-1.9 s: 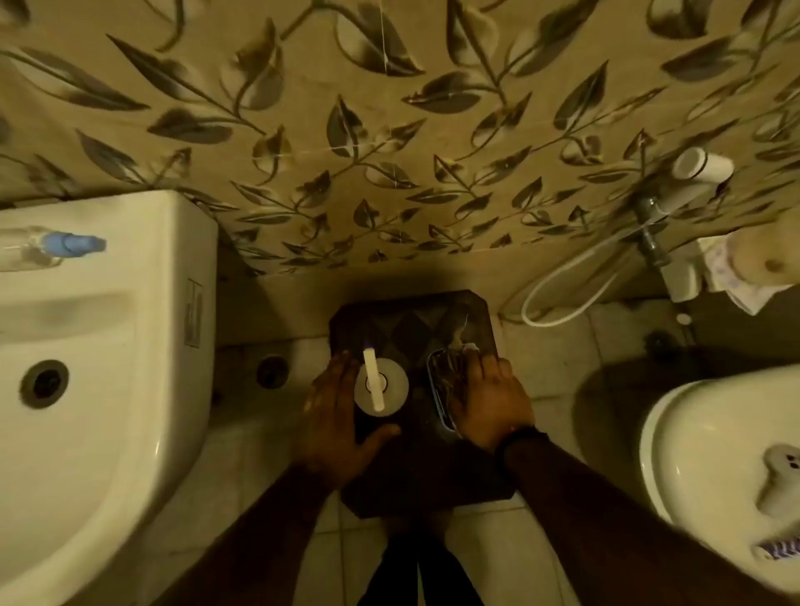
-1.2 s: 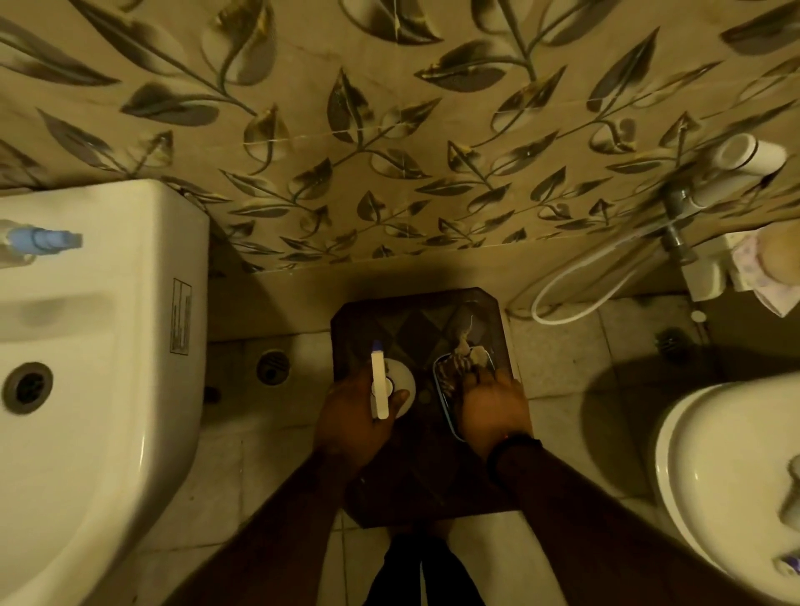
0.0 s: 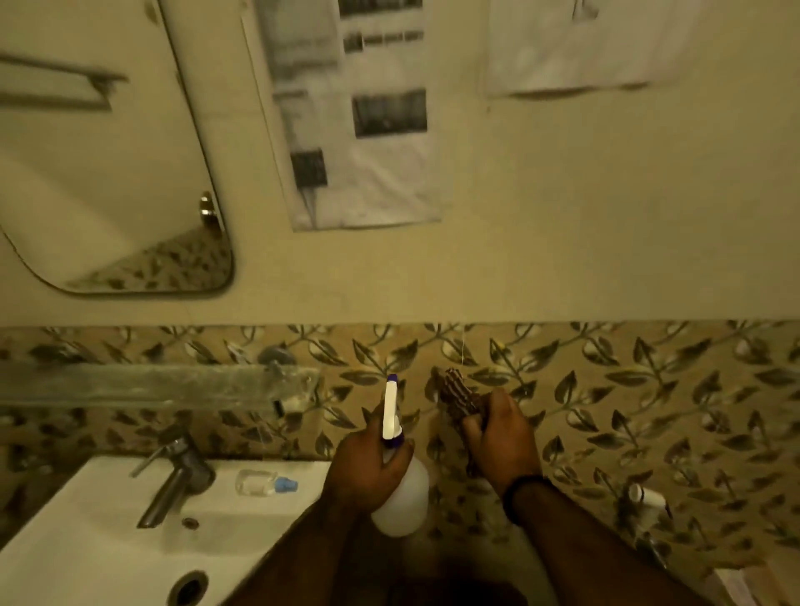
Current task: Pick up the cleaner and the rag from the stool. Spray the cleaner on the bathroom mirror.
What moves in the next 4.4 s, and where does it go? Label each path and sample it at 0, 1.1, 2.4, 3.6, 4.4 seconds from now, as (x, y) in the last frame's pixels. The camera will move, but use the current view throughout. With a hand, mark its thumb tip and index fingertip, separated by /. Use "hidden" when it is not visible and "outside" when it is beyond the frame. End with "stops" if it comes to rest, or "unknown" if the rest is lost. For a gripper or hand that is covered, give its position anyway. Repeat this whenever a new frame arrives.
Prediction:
white spray bottle with blue nozzle: (399, 472) (51, 329) outside outside outside
brown checked rag: (462, 402) (199, 167) (115, 113) (122, 136) (162, 161)
left hand: (410, 439)/(391, 412) (45, 243)/(30, 231) outside outside outside
right hand: (473, 411)/(482, 412) (204, 202)/(215, 177) (124, 153)/(124, 129) (134, 175)/(136, 145) (177, 194)/(181, 172)

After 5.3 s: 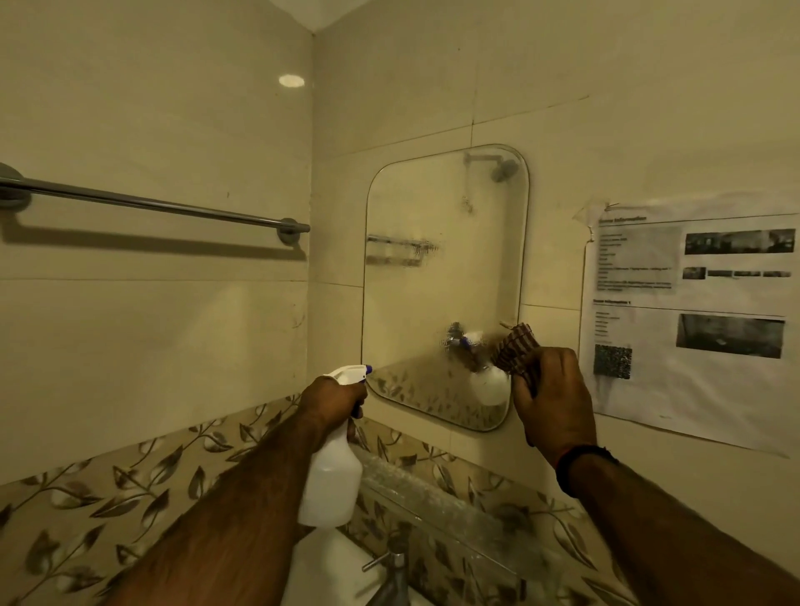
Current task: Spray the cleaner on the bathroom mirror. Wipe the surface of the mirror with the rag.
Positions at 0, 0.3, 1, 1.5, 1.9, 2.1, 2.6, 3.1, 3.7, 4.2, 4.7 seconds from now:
white spray bottle with blue nozzle: (332, 460) (324, 457) (327, 443) (342, 441) (346, 419) (352, 399) (356, 388) (355, 389) (359, 395) (357, 409) (366, 433)
brown checked rag: (519, 354) (479, 352) (453, 346) (471, 345) (465, 293) (461, 216) (472, 158) (477, 169) (477, 173) (463, 242) (458, 320)
left hand: (361, 395)/(364, 391) (352, 390)/(349, 383) (357, 375)/(349, 364) (366, 375)/(355, 367) (369, 356)/(357, 346) (376, 339)/(363, 328) (380, 329)/(367, 318) (380, 333)/(375, 325) (382, 339)/(370, 331) (382, 353)/(374, 347) (390, 373)/(381, 374)
right hand: (517, 375)/(526, 360) (477, 373)/(486, 359) (453, 368)/(462, 356) (469, 367)/(478, 353) (468, 305)/(461, 298) (486, 246)/(466, 211) (460, 207)/(461, 164) (450, 217)/(459, 166) (452, 216)/(459, 172) (441, 284)/(445, 242) (441, 356)/(443, 316)

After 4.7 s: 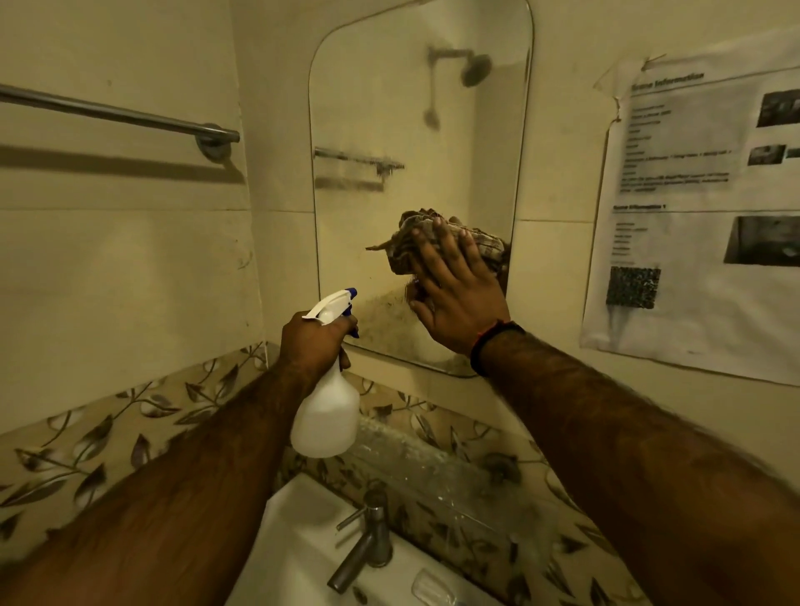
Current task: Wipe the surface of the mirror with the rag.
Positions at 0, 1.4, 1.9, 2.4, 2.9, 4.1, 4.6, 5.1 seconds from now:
white spray bottle with blue nozzle: (328, 391) (326, 437) (318, 422) (316, 347) (311, 296) (321, 362) (317, 395) (311, 405)
brown checked rag: (435, 246) (433, 376) (405, 341) (396, 124) (399, 17) (384, 213) (387, 292) (388, 334)
left hand: (352, 318)/(342, 319) (348, 360)/(330, 356) (337, 347)/(325, 346) (336, 272)/(326, 269) (328, 221)/(316, 218) (338, 290)/(328, 292) (334, 322)/(319, 321) (328, 332)/(317, 329)
right hand: (415, 294)/(416, 242) (445, 403)/(417, 376) (417, 367)/(384, 341) (424, 154)/(382, 125) (426, 53)/(389, 23) (376, 255)/(363, 216) (386, 333)/(368, 296) (392, 367)/(366, 338)

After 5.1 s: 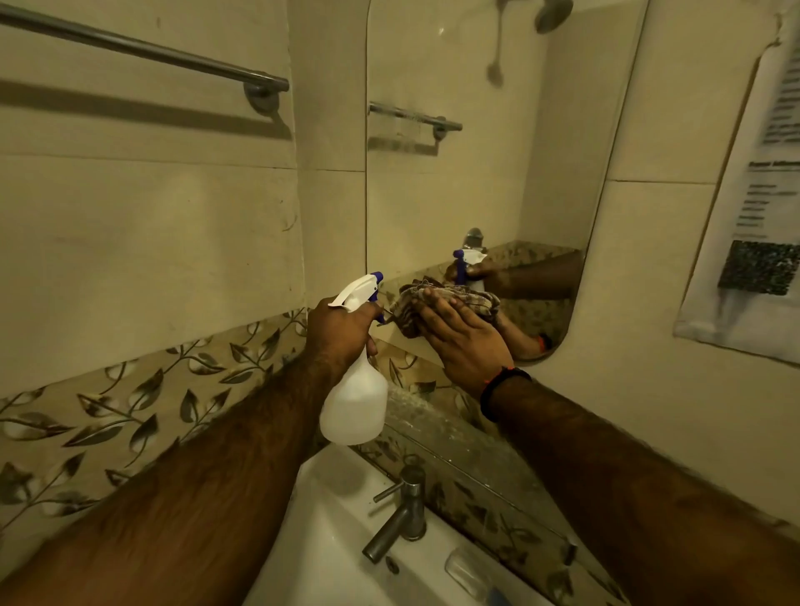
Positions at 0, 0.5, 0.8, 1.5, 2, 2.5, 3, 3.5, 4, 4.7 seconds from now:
white spray bottle with blue nozzle: (355, 376) (352, 382) (349, 385) (328, 332) (335, 259) (327, 257) (340, 261) (345, 295) (349, 336) (342, 363)
brown checked rag: (439, 307) (434, 331) (430, 348) (411, 252) (405, 13) outside outside (402, 104) (400, 218) (402, 289)
left hand: (376, 301)/(364, 297) (372, 307)/(355, 299) (370, 309)/(353, 305) (349, 247)/(333, 246) (354, 172)/(340, 170) (344, 173)/(328, 169) (356, 180)/(340, 176) (361, 215)/(354, 224) (364, 256)/(351, 259) (359, 283)/(345, 289)
right hand: (441, 343)/(415, 310) (439, 366)/(412, 333) (436, 379)/(416, 355) (417, 282)/(387, 251) (424, 51)/(379, 4) outside (419, 26)/outside (400, 142)/(378, 101) (397, 249)/(375, 216) (398, 320)/(378, 288)

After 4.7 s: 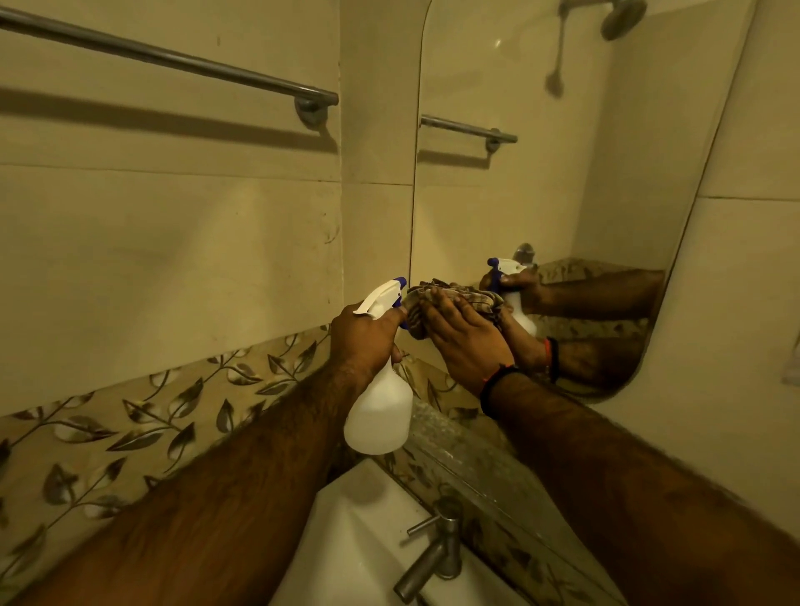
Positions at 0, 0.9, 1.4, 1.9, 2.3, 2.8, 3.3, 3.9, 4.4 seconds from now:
white spray bottle with blue nozzle: (381, 386) (377, 406) (376, 318) (379, 220) (369, 232) (358, 264) (358, 301) (355, 348) (357, 370)
brown checked rag: (446, 309) (435, 357) (440, 187) (456, 31) outside (441, 35) (419, 160) (417, 283) (433, 336)
left hand: (402, 302)/(388, 307) (394, 324)/(377, 325) (393, 232)/(385, 237) (401, 121)/(373, 120) (385, 138)/(360, 141) (371, 177)/(357, 185) (371, 217)/(350, 220) (367, 265)/(343, 265) (369, 286)/(354, 291)
right hand: (441, 341)/(420, 307) (431, 392)/(413, 360) (445, 218)/(422, 187) (470, 61)/(433, 20) (483, 11)/outside (439, 81)/(416, 40) (414, 193)/(390, 159) (417, 308)/(393, 280) (430, 364)/(408, 337)

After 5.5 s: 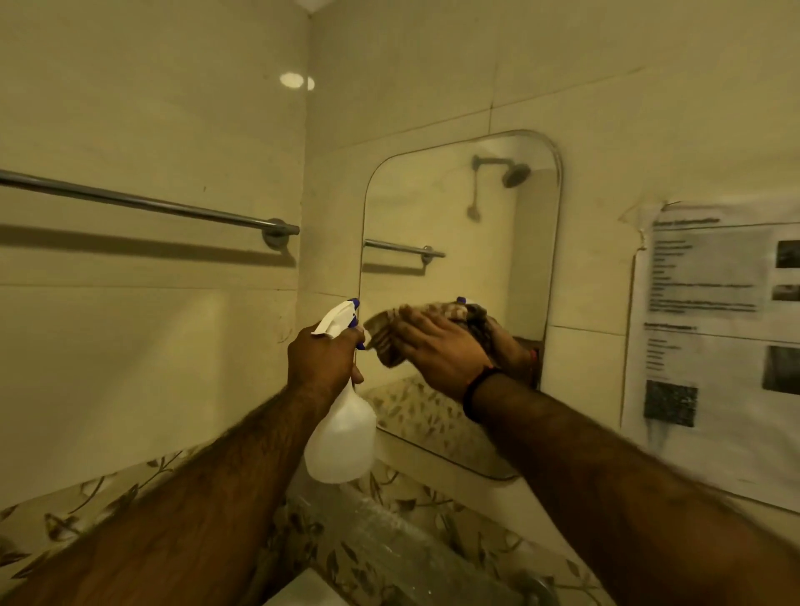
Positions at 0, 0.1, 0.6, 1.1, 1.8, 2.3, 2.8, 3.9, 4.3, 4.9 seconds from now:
white spray bottle with blue nozzle: (342, 411) (355, 395) (400, 332) (405, 345) (408, 412) (413, 486) (408, 529) (380, 476) (372, 381) (374, 339)
brown checked rag: (414, 331) (422, 295) (479, 158) (507, 167) (497, 274) (487, 366) (478, 436) (443, 456) (435, 279) (447, 170)
left hand: (359, 331)/(349, 325) (371, 314)/(359, 309) (421, 249)/(400, 245) (427, 269)/(407, 264) (429, 336)/(419, 332) (435, 406)/(416, 395) (424, 439)/(400, 430) (395, 391)/(385, 391) (390, 301)/(371, 292) (391, 266)/(373, 260)
right hand: (417, 351)/(387, 331) (430, 311)/(404, 296) (494, 185)/(463, 156) (517, 196)/(487, 169) (499, 317)/(480, 275) (497, 404)/(470, 366) (492, 472)/(461, 434) (447, 493)/(417, 457) (451, 301)/(419, 276) (472, 194)/(436, 165)

